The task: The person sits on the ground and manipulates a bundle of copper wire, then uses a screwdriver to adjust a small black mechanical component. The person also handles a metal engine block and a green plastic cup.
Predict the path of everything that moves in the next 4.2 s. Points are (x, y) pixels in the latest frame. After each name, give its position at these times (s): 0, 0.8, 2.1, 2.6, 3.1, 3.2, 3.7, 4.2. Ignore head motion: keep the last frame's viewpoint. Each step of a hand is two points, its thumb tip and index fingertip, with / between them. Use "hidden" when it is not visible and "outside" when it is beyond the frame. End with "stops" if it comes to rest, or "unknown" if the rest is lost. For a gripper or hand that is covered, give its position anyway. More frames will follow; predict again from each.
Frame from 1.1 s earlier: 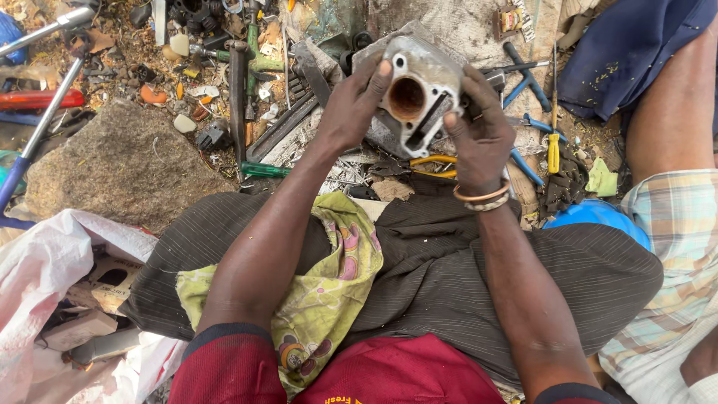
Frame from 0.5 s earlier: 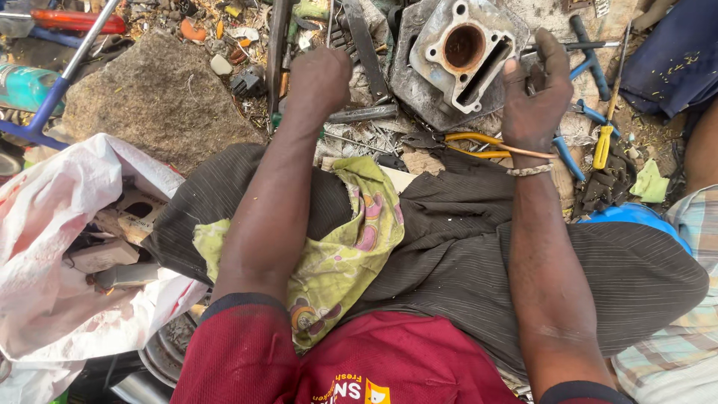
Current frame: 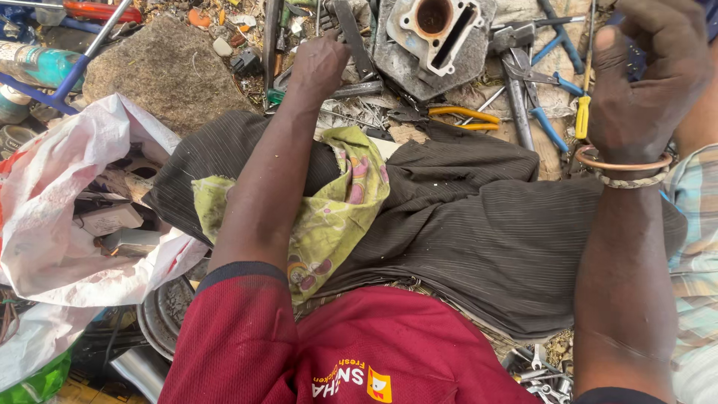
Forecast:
steel-handled hammer: (515, 67) (515, 67) (515, 67) (516, 59) (516, 61) (518, 50) outside outside
short steel punch: (357, 89) (357, 89) (370, 88) (379, 44) outside outside (473, 14) (473, 14)
left hand: (354, 40)/(340, 56) (341, 61)/(335, 67) (373, 89)/(365, 76) (361, 95)/(357, 88) (409, 13)/(391, 8) outside (465, 40)/(458, 8) (468, 36)/(469, 3)
right hand: (602, 44)/(619, 26) (633, 69)/(639, 63) (597, 53)/(603, 62) (512, 110)/(526, 84) (510, 86)/(533, 85) (506, 75)/(525, 77) (563, 10)/(556, 22) (583, 24)/(564, 43)

